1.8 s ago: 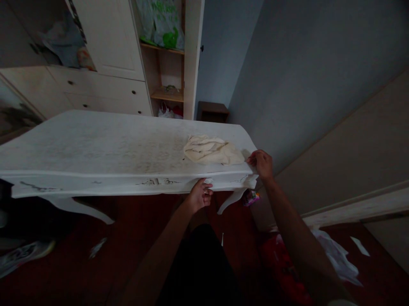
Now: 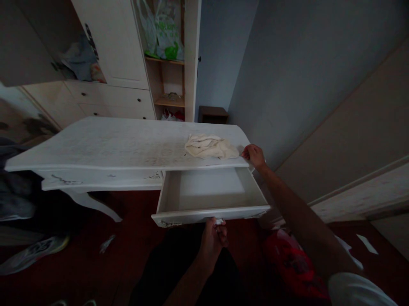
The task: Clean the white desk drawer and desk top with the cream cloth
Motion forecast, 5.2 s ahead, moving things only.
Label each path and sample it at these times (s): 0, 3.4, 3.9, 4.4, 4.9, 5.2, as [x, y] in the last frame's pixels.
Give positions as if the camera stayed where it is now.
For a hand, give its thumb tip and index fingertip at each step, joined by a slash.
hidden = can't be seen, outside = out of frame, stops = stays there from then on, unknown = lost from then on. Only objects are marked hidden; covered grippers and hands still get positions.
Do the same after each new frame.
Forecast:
cream cloth: [210, 146] hidden [179, 201] [177, 231] [208, 224] [241, 221]
white desk drawer: [210, 197] [211, 213] [213, 212] [212, 211] [212, 209] [208, 211]
left hand: [216, 216]/[224, 224] [213, 247]/[224, 256] [215, 248]/[226, 258] [216, 249]/[225, 261] [217, 252]/[220, 267] [217, 252]/[219, 268]

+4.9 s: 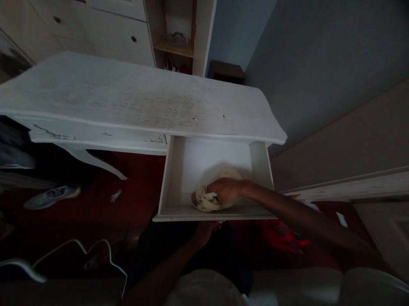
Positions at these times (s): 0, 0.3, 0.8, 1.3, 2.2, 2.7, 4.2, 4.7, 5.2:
cream cloth: [212, 194] [245, 194] [186, 207] [218, 208] [201, 193] [188, 185] hidden [237, 193] [230, 198]
white desk drawer: [216, 180] [212, 182] [218, 181] [218, 180] [218, 180] [216, 182] [207, 187] [207, 183] [208, 183]
right hand: [218, 202]/[214, 204] [250, 199]/[242, 200] [200, 216]/[182, 210] [227, 224]/[213, 221] [203, 207]/[198, 197] [180, 190]/[180, 181] unknown

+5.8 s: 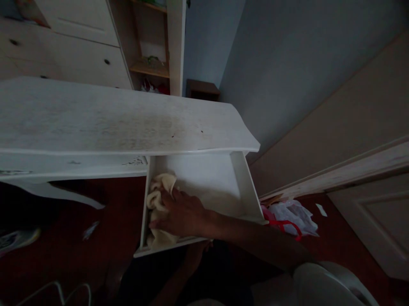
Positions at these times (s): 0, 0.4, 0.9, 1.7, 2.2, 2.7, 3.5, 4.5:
cream cloth: [160, 207] [161, 203] [156, 185] [212, 221] [234, 195] [218, 167] [212, 176] [185, 172]
white desk drawer: [199, 199] [202, 200] [203, 199] [196, 201] [194, 201] [191, 204] [193, 203] [196, 202]
left hand: [208, 234]/[209, 247] [208, 236]/[209, 248] [208, 237]/[209, 248] [210, 231]/[210, 242] [207, 233]/[210, 244] [206, 235]/[209, 243] [206, 232]/[208, 245] [208, 234]/[214, 238]
right hand: [149, 228]/[160, 191] [163, 216]/[159, 181] [155, 189]/[143, 170] [223, 233]/[212, 231] [241, 202]/[239, 203] [219, 171]/[220, 174] [220, 185]/[211, 167] [181, 184]/[178, 169]

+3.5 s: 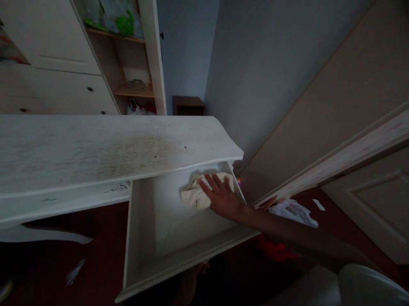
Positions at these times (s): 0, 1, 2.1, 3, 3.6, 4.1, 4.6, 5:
cream cloth: [202, 190] [174, 191] [174, 175] [201, 140] stops
white desk drawer: [185, 223] [189, 220] [196, 218] [192, 216] [192, 212] [195, 212] [194, 201] [189, 191]
left hand: [201, 254]/[206, 268] [203, 256]/[212, 259] [204, 257]/[211, 265] [200, 261]/[211, 262] [200, 259]/[212, 263] [205, 255]/[220, 256] [200, 225]/[213, 226] [190, 204]/[203, 209]
right hand: [211, 199]/[199, 182] [170, 204]/[166, 189] [176, 174]/[170, 167] [223, 126]/[219, 125] [225, 134]/[226, 136] [223, 134]/[225, 137] [224, 137]/[225, 138] [225, 138]/[225, 138]

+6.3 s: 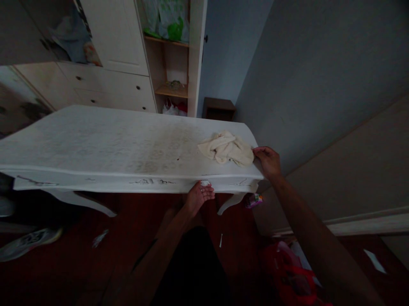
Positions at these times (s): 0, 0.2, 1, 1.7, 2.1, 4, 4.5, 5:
cream cloth: [227, 149] [227, 149] [227, 149] [227, 149] [227, 149] [230, 147] [198, 186] [185, 188]
white desk drawer: [206, 182] [205, 182] [202, 182] [202, 182] [202, 183] [200, 223] [202, 222] [204, 221]
left hand: [201, 181]/[210, 186] [202, 180]/[210, 186] [167, 144]/[169, 142] [165, 144]/[168, 142] [165, 143]/[168, 142] [238, 157]/[237, 135] [200, 200]/[208, 185] [189, 191]/[182, 179]
right hand: [255, 151]/[255, 151] [254, 151]/[255, 151] [264, 151]/[263, 152] [250, 179]/[250, 182] [210, 182]/[203, 190] [208, 276]/[206, 268] unknown

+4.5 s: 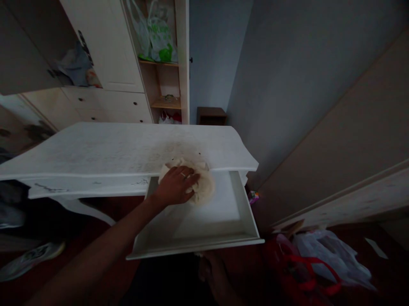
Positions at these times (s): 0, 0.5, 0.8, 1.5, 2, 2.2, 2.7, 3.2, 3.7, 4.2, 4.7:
cream cloth: [190, 180] [180, 186] [184, 183] [216, 183] [222, 213] [222, 213] [220, 211] [174, 217] [173, 215] [179, 187] hidden
left hand: [192, 190]/[198, 178] [183, 187]/[178, 178] [195, 178]/[187, 174] [226, 185]/[224, 176] [250, 231]/[234, 217] [247, 229]/[234, 213] [240, 225]/[232, 209] [183, 236]/[187, 220] [172, 219]/[178, 207] [179, 185]/[180, 178] unknown

